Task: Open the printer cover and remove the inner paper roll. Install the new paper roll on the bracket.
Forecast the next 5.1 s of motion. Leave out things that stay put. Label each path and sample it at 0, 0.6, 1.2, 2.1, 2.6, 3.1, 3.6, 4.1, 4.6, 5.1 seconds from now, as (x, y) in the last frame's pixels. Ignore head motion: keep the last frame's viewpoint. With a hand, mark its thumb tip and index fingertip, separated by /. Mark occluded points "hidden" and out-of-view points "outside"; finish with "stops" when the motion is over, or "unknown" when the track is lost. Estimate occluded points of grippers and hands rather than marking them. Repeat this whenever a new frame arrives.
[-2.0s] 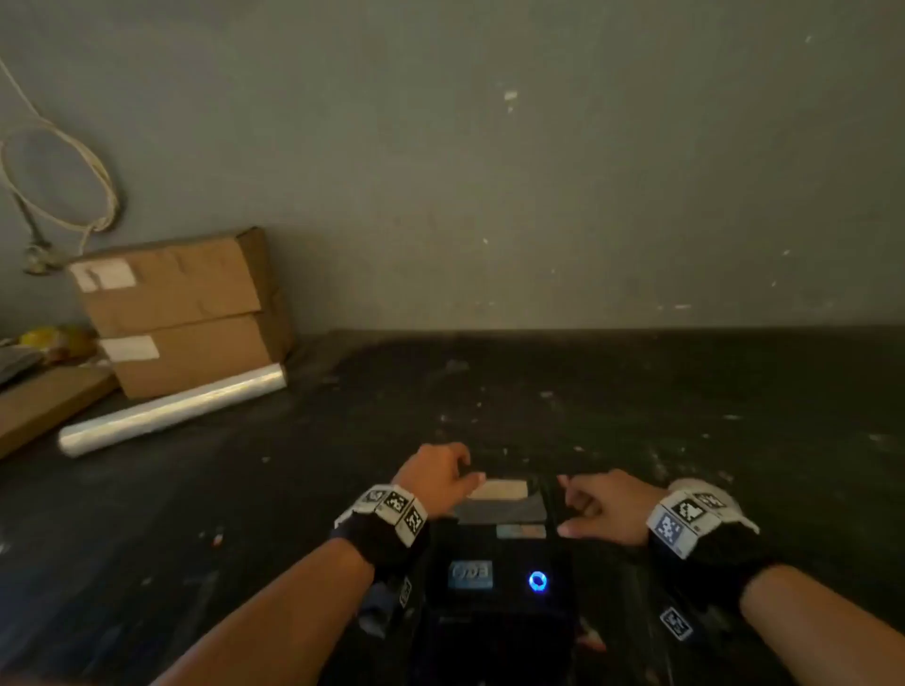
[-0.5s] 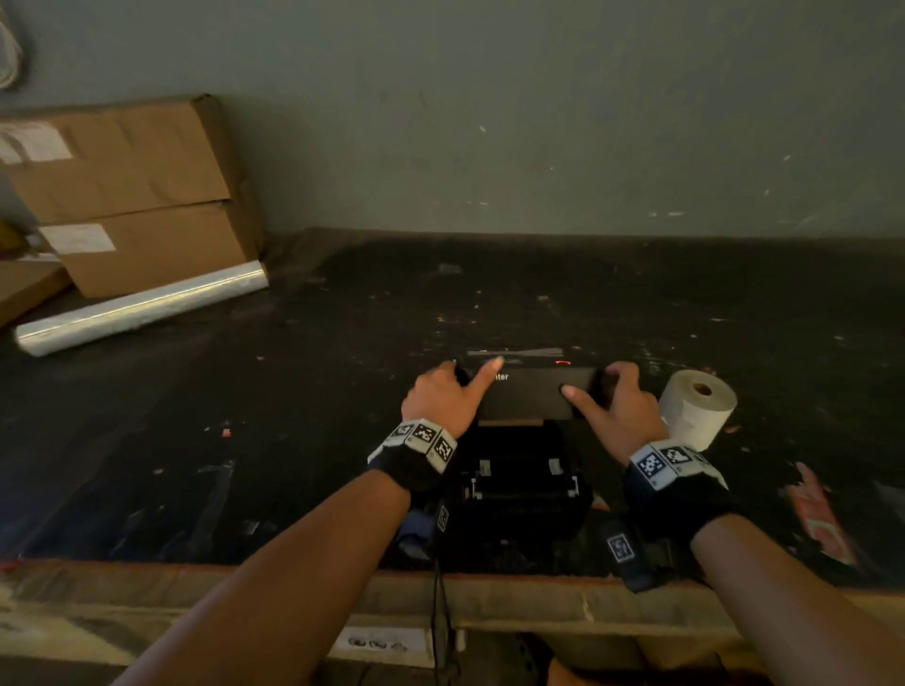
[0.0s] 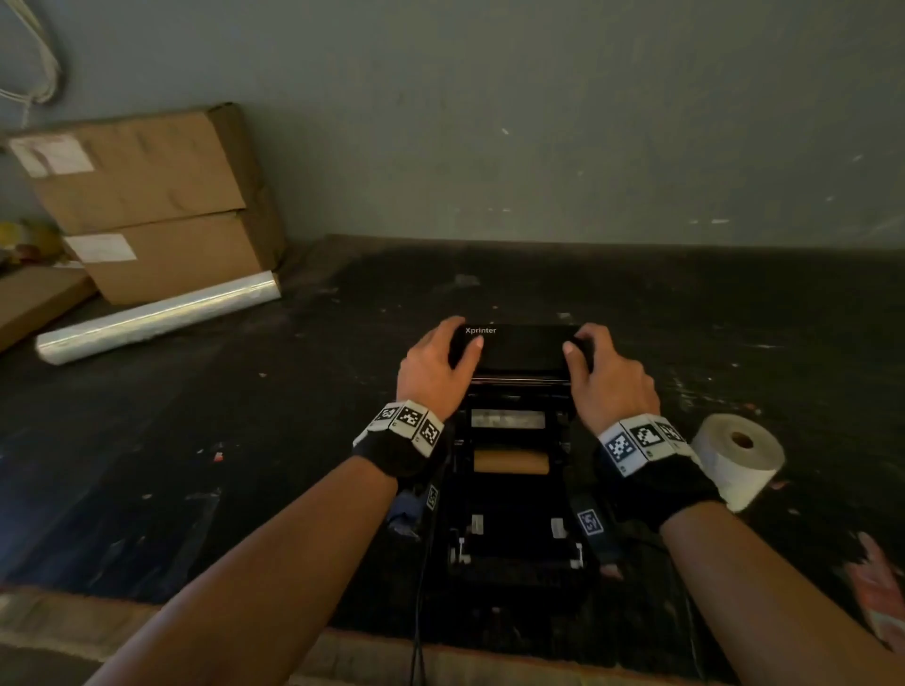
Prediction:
black printer cover: (519, 356) (516, 338) (513, 361) stops
brown cardboard core: (511, 461) (511, 461) (511, 461) (598, 457) (759, 474) (806, 466) (810, 463) (772, 456) (719, 499) (713, 545)
black roll spindle with flange: (556, 461) (556, 461) (556, 461) (658, 463) (808, 482) (831, 471) (830, 466) (777, 449) (875, 489) (821, 548)
black spindle end disc: (468, 461) (468, 461) (468, 461) (544, 449) (695, 468) (655, 469) (645, 514) hidden hidden hidden
left hand: (477, 339)/(460, 315) (468, 312)/(465, 296) (476, 438)/(467, 423) (558, 420)/(558, 447) (700, 446)/(699, 462) (669, 476)/(644, 493) (648, 511)/(612, 499) (740, 449)/(729, 439) (690, 501)/(677, 488) (680, 554)/(665, 526)
right hand: (569, 345)/(577, 335) (565, 310)/(561, 302) (551, 434)/(560, 427) (663, 453)/(646, 431) (824, 463)/(812, 466) (855, 459)/(833, 466) (852, 456)/(837, 458) (799, 436)/(775, 444) (904, 478)/(886, 488) (847, 530)/(845, 554)

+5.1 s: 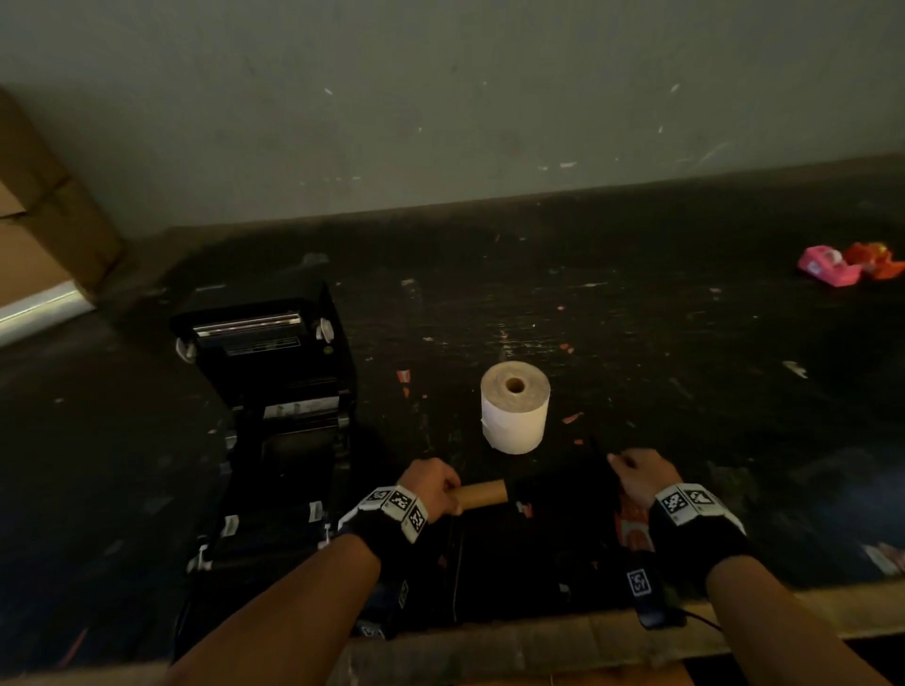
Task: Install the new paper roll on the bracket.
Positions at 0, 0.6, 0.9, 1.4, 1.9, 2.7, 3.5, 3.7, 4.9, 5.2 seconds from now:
white paper roll: (515, 406) (512, 405) (508, 409) (524, 395) (521, 388) (494, 396) (453, 410) (440, 421) (483, 420) (473, 411)
black roll spindle with flange: (600, 474) hidden hidden hidden hidden hidden hidden hidden (581, 472) (601, 462)
small white paper scrap: hidden hidden hidden hidden hidden hidden (542, 399) (527, 432) (541, 452) (541, 452)
left hand: (459, 509)/(458, 483) (491, 441)/(481, 403) (489, 429)/(497, 403) (503, 413)/(472, 364) (515, 380)/(493, 332) (488, 381)/(472, 338) (449, 389)/(430, 358) (438, 401)/(417, 370) (482, 402)/(466, 367) (473, 390)/(454, 357)
right hand: (608, 454)/(609, 477) (502, 395)/(522, 360) (484, 419)/(503, 366) (530, 365)/(541, 368) (543, 364)/(532, 363) (493, 352)/(485, 357) (549, 399)/(549, 400) (520, 432)/(532, 430) (590, 470)/(592, 457) (611, 458)/(613, 440)

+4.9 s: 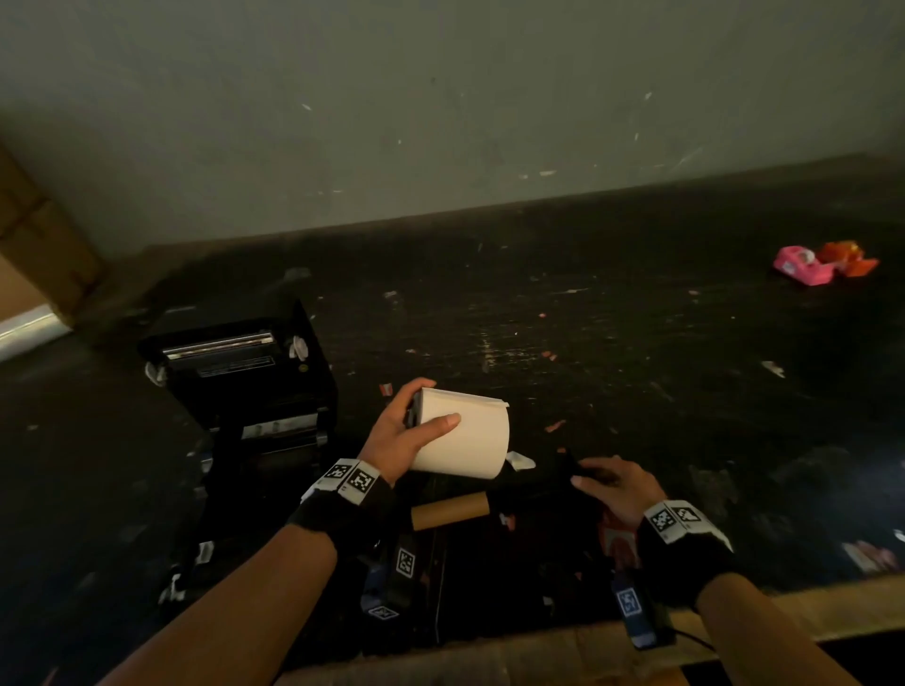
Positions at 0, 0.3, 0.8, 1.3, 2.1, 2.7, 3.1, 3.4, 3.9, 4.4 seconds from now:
white paper roll: (461, 433) (451, 425) (453, 379) (452, 378) (473, 391) (482, 405) (492, 418) (509, 437) (509, 442) (511, 450)
black roll spindle with flange: (564, 481) (583, 470) (598, 366) (592, 377) (531, 389) (539, 395) (548, 407) (561, 425) (562, 429) (564, 435)
left hand: (458, 416)/(442, 380) (448, 404)/(429, 371) (438, 359)/(428, 337) (434, 357)/(426, 336) (455, 367)/(451, 343) (465, 390)/(454, 355) (424, 385)/(420, 359) (415, 481)/(402, 427) (392, 506)/(391, 463) (398, 505)/(392, 492)
right hand: (572, 479)/(575, 465) (591, 466)/(594, 448) (617, 374)/(628, 343) (607, 387)/(615, 357) (532, 396)/(531, 375) (499, 384)/(529, 337) (505, 397)/(531, 353) (520, 418)/(539, 377) (520, 423)/(537, 382) (524, 431)/(537, 390)

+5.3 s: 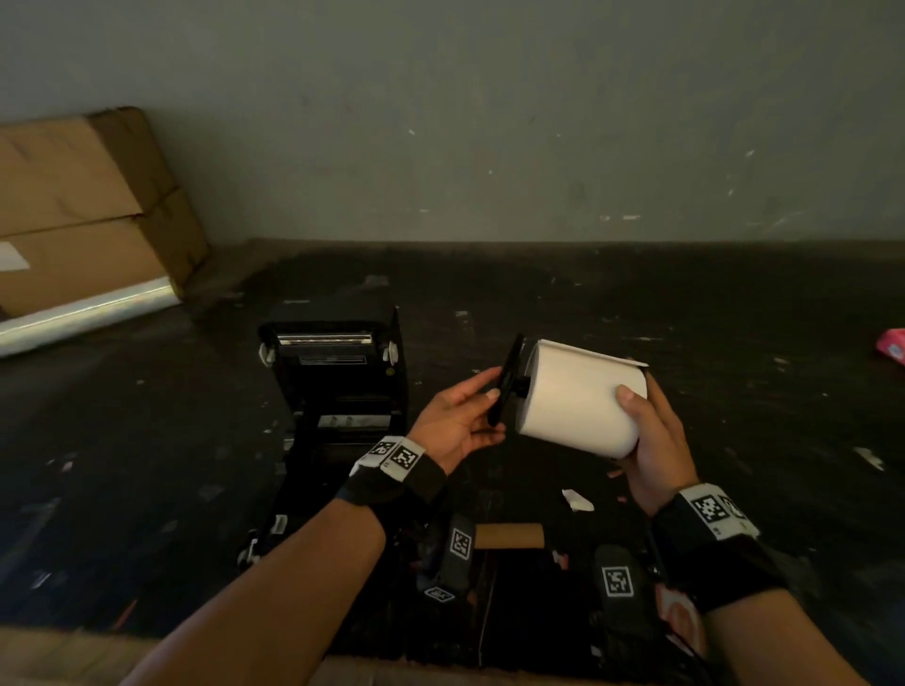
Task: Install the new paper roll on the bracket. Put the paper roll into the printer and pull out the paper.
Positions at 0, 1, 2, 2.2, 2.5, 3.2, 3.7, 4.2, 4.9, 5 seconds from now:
white paper roll: (583, 399) (381, 385) (301, 454) (312, 447) (316, 442) (325, 452) (330, 461) (324, 461) stops
black roll spindle with flange: (645, 406) (425, 377) (332, 441) (345, 439) (348, 432) (359, 450) (364, 458) stops
black spindle end disc: (508, 382) (336, 383) (255, 457) (265, 452) (269, 451) (283, 453) stops
left hand: (497, 394)/(506, 368) (335, 396)/(348, 347) (271, 433)/(281, 422) (273, 424)/(287, 413) (276, 423)/(289, 415) (291, 431)/(294, 407) (297, 448)/(298, 421) (299, 448)/(302, 424) (294, 453)/(299, 427) (295, 456)/(301, 426)
right hand: (607, 383)/(622, 361) (380, 377)/(431, 319) (317, 436)/(346, 407) (358, 428)/(355, 412) (357, 427)/(352, 426) (370, 450)/(374, 444) (376, 460)/(380, 453) (338, 445)/(366, 465) (350, 455)/(356, 469) (354, 454)/(356, 470)

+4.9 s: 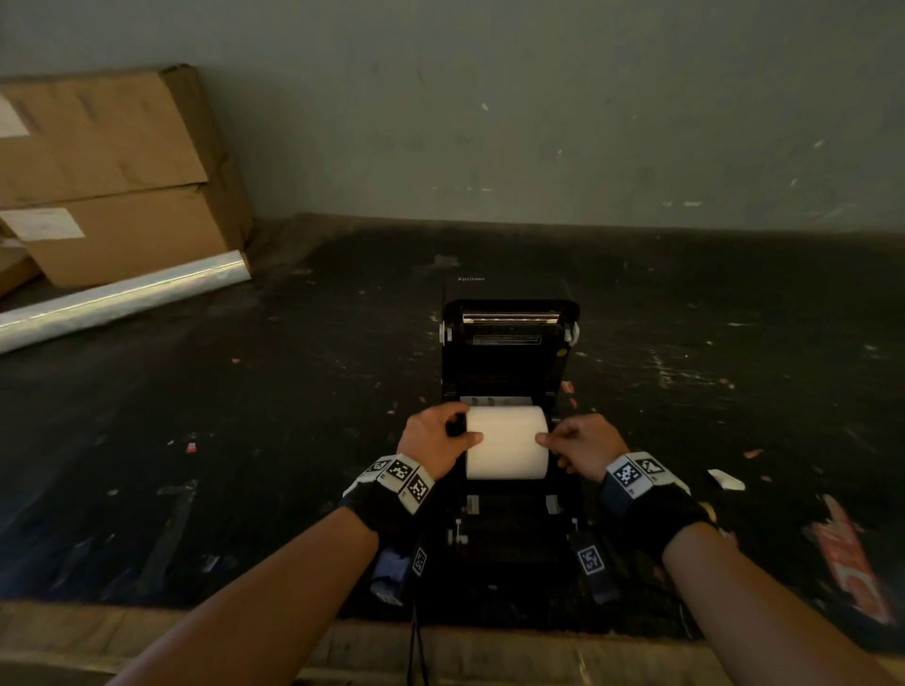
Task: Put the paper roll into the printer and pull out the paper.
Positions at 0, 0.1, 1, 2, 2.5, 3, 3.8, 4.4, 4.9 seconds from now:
left hand: (478, 433)/(468, 407) (481, 436)/(470, 406) (480, 473)/(471, 472) (482, 480)/(473, 481) (480, 481)/(473, 482) (481, 483)/(474, 482) (482, 490)/(466, 485) stops
right hand: (534, 436)/(545, 449) (539, 435)/(547, 450) (546, 486)/(547, 491) (545, 484)/(543, 488) (543, 486)/(543, 489) (543, 484)/(545, 486) (540, 485)/(547, 493) (530, 528)/(525, 518) (521, 511)/(522, 507)

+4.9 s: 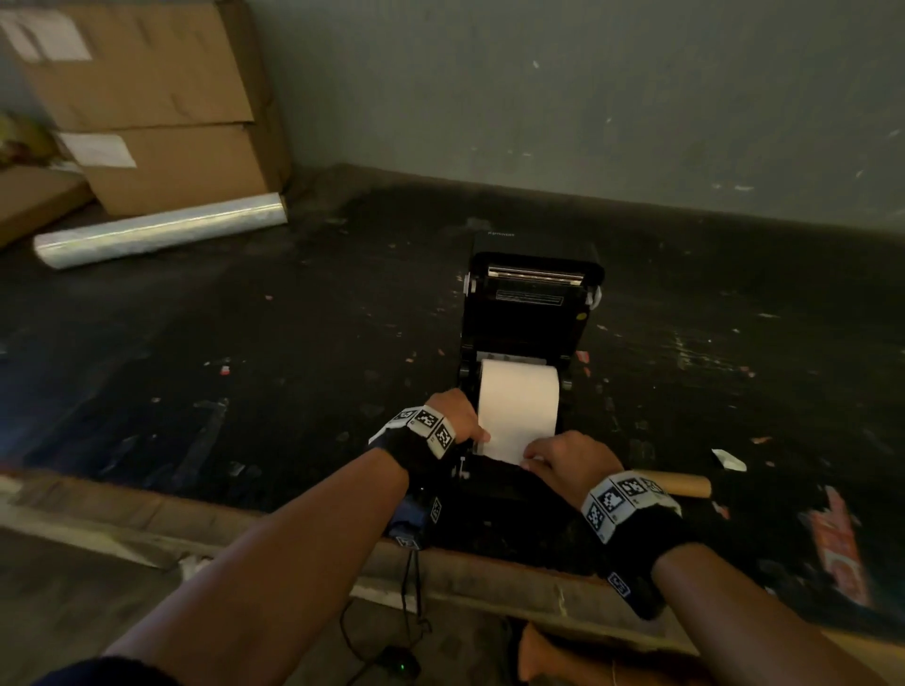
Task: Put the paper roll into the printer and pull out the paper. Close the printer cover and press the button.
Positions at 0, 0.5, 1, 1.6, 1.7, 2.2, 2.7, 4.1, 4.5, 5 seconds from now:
black printer cover: (530, 294) (530, 294) (530, 294) (530, 294) (530, 294) (530, 294) (530, 294) (540, 300) (531, 374) (524, 405)
white paper roll: (518, 402) (542, 413) (544, 410) (550, 417) (554, 421) (571, 449) (572, 457) (574, 555) stops
left hand: (489, 437)/(469, 427) (497, 454)/(495, 437) (501, 454)/(499, 452) (504, 463)/(503, 460) (496, 464)/(496, 461) (483, 501)/(483, 499) (472, 550)/(475, 544) (504, 282)/(480, 259) (514, 407)/(476, 356) (507, 420)/(474, 399)
right hand: (522, 457)/(523, 456) (533, 461)/(531, 463) (531, 462)/(525, 467) (542, 473)/(546, 482) (543, 476)/(547, 487) (551, 514)/(545, 514) (546, 568)/(541, 561) (585, 299)/(609, 278) (576, 439)/(605, 373) (555, 463)/(591, 399)

